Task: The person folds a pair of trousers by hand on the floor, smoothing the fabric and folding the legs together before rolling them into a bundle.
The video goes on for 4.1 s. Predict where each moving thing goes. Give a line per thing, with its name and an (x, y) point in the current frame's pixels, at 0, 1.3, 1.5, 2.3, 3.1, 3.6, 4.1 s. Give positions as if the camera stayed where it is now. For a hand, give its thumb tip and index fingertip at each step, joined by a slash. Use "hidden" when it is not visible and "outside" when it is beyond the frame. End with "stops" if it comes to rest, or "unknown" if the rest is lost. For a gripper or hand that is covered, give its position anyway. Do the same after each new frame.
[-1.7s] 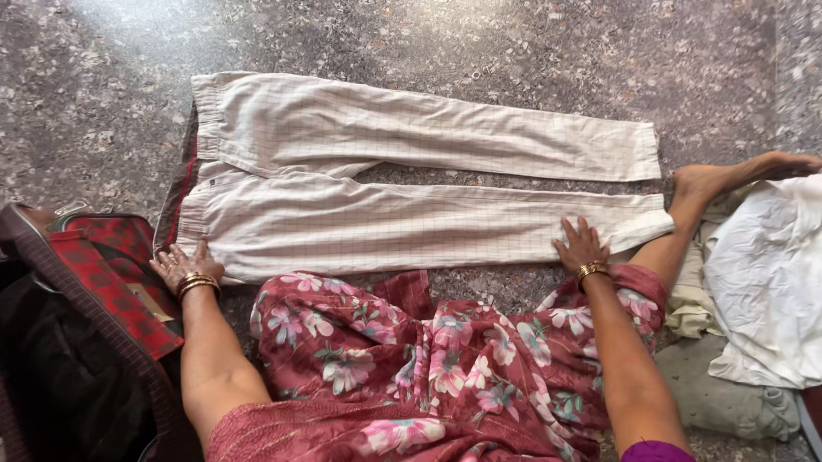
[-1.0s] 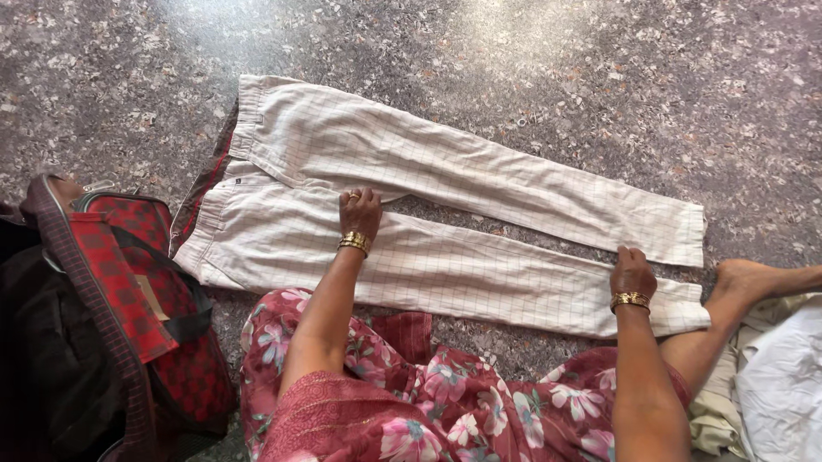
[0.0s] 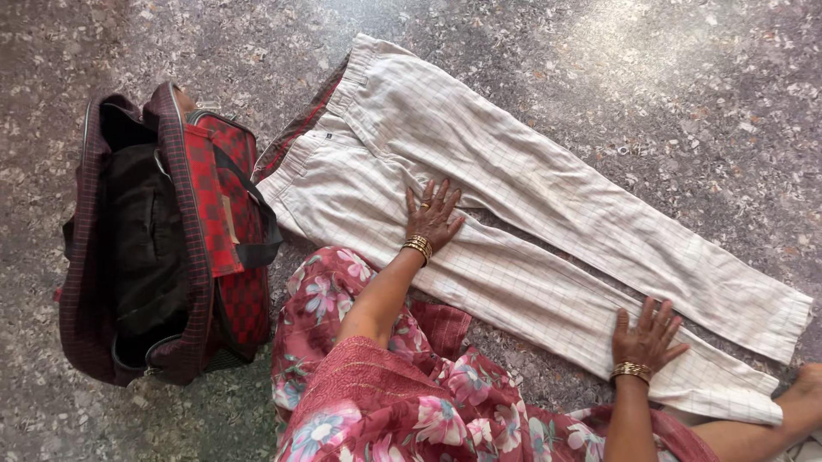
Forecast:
off-white checked trousers: (495, 228) (483, 211) (485, 222) (490, 223) (510, 221) stops
left hand: (464, 219)/(458, 189) (312, 189)/(289, 161) (413, 252)/(416, 224) (427, 284)/(445, 254) (426, 269)/(449, 247) (432, 272)/(452, 246) (440, 265)/(456, 242)
right hand: (620, 307)/(651, 291) (617, 336)/(651, 332) (673, 357)/(700, 380) (747, 352)/(759, 361) (670, 338)/(704, 337) (561, 313)/(596, 297) (568, 312)/(606, 299)

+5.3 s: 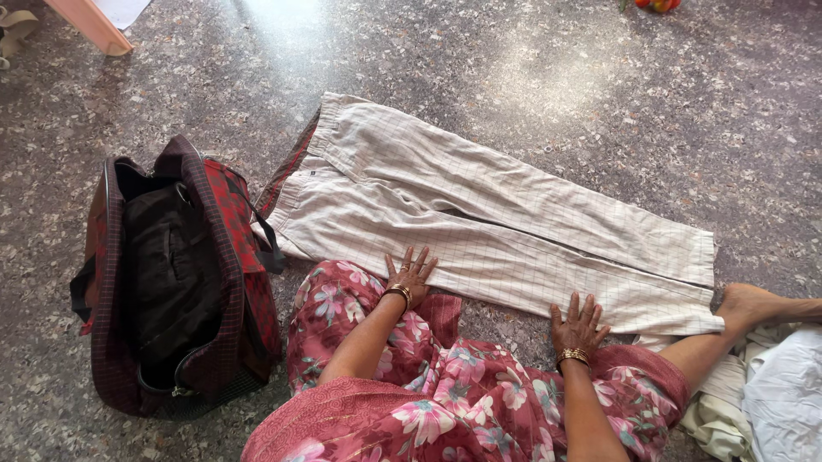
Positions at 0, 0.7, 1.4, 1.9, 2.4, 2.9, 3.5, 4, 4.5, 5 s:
left hand: (428, 288)/(436, 259) (426, 288)/(434, 258) (426, 286)/(433, 258) (424, 284)/(432, 256) (424, 284)/(433, 256) (467, 260)/(465, 240) (460, 255)/(461, 232) stops
right hand: (550, 298)/(577, 282) (547, 299)/(575, 282) (546, 299)/(573, 282) (544, 296)/(572, 280) (545, 299)/(573, 282) (472, 265)/(487, 246) (570, 260)/(601, 247) (621, 258)/(652, 253) (640, 257)/(670, 255) (642, 256)/(670, 256)

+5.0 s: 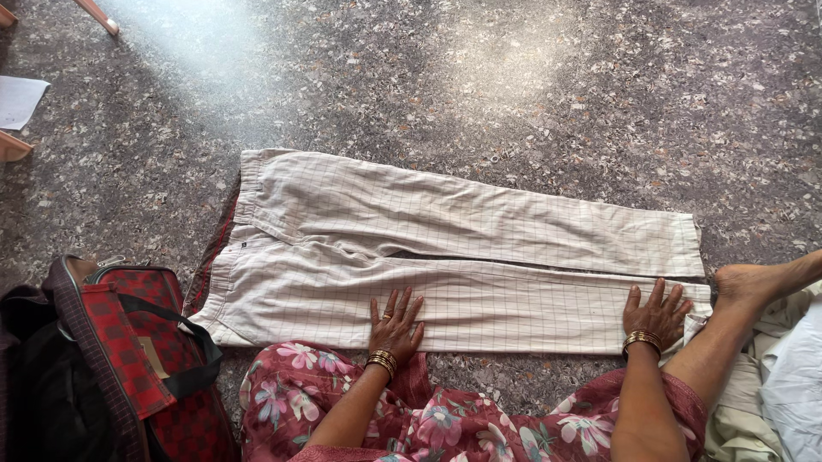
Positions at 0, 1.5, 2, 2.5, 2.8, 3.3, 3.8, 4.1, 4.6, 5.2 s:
left hand: (421, 325)/(419, 297) (424, 325)/(422, 298) (345, 283)/(334, 259) (301, 278)/(289, 259) (300, 280)/(287, 262) (336, 285)/(325, 262) (333, 286)/(315, 264) (348, 294)/(319, 270) (349, 303)/(322, 279) (351, 308)/(324, 284)
right hand: (632, 281)/(665, 270) (497, 305)/(517, 280) (502, 312)/(519, 288) (503, 312)/(521, 289) (502, 312)/(519, 288) (501, 311)/(518, 287) (500, 313)/(517, 289) (502, 310)/(519, 286) (501, 315)/(519, 289) (469, 340)/(486, 311)

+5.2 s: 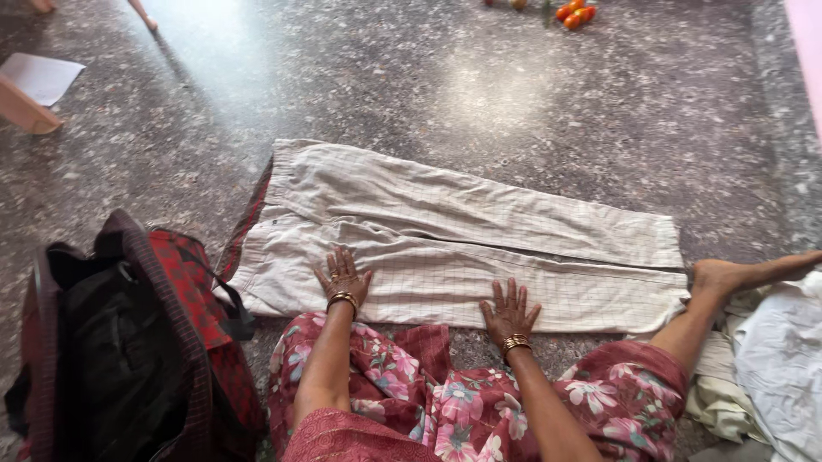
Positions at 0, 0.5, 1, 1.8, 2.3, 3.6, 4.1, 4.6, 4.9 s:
off-white checked trousers: (443, 241) (443, 241) (443, 241) (448, 240) (442, 246) (473, 204) (455, 205) (451, 210) (460, 206)
left hand: (370, 272)/(346, 250) (370, 270)/(345, 249) (384, 283)/(376, 259) (272, 289)/(261, 297) (262, 296)/(253, 306) (266, 162)/(261, 174) (291, 120)/(292, 125) (296, 151)/(281, 144) (286, 204)/(276, 219)
right hand: (480, 301)/(495, 277) (479, 296)/(494, 272) (472, 305)/(482, 281) (619, 316)/(620, 319) (609, 302)/(616, 308) (691, 227)/(704, 225) (671, 198)/(673, 203) (608, 199)/(621, 188) (568, 245)/(563, 231)

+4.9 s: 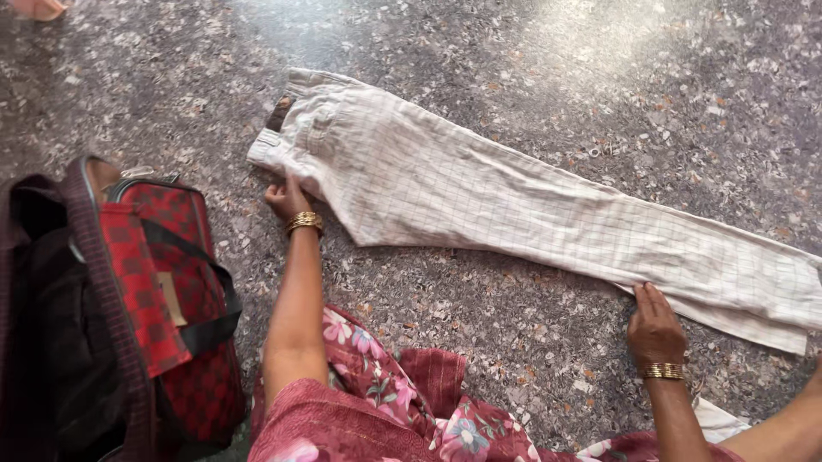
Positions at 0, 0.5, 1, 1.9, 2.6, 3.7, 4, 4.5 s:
off-white checked trousers: (507, 203) (482, 220) (462, 228) (469, 245) (472, 246) (466, 247) (478, 254) (493, 258)
left hand: (291, 171)/(279, 185) (282, 192)/(270, 200) (301, 216)/(277, 201) (435, 300)/(435, 295) (428, 298)/(431, 293) (505, 270)/(505, 243) (508, 279)/(506, 247) (508, 281)/(507, 252)
right hand: (639, 305)/(639, 285) (644, 319)/(639, 315) (631, 349)/(625, 334) (756, 358)/(753, 353) (763, 362)/(778, 367) (512, 276)/(524, 249) (598, 289)/(625, 263) (796, 327)/(797, 309)

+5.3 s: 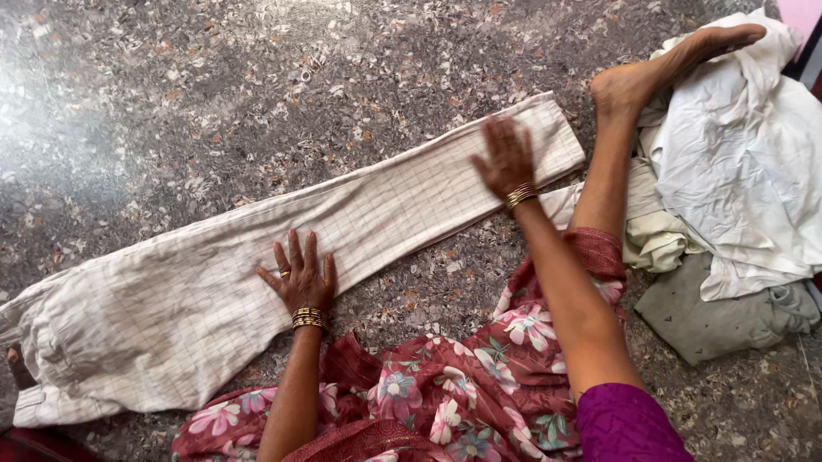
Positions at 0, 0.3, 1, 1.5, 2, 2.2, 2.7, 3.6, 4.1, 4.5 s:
off-white checked trousers: (293, 254) (293, 254) (293, 254) (293, 254) (293, 254) (293, 254) (293, 254) (336, 234) (334, 245) (334, 245)
left hand: (330, 256)/(311, 234) (335, 254)/(315, 231) (363, 237)/(346, 212) (200, 274)/(178, 252) (101, 274)/(80, 274) (186, 245)/(163, 227) (120, 275)/(97, 263) (113, 339)/(100, 351) (307, 258)/(279, 236) (285, 261)/(250, 243)
right hand: (473, 157)/(488, 119) (541, 121)/(579, 90) (408, 200)/(417, 166) (401, 225)/(409, 194) (402, 222)/(409, 192) (401, 220)/(407, 190) (399, 218)/(403, 190) (404, 217)/(407, 190) (404, 219)/(406, 190) (374, 232)/(375, 194)

